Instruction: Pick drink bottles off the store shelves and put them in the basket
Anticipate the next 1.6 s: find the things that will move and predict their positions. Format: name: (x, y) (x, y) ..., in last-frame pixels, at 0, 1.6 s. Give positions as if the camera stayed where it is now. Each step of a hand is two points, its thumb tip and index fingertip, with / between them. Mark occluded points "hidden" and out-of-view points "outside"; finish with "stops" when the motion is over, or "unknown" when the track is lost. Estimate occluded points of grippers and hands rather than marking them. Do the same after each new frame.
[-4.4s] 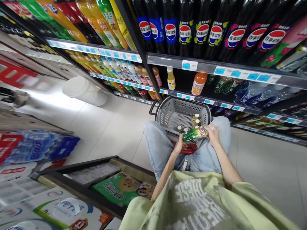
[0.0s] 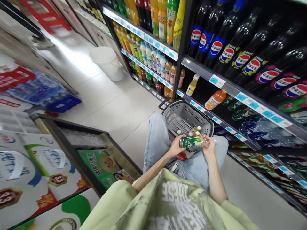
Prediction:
right hand: (206, 136)/(204, 135) (210, 134)/(210, 135)

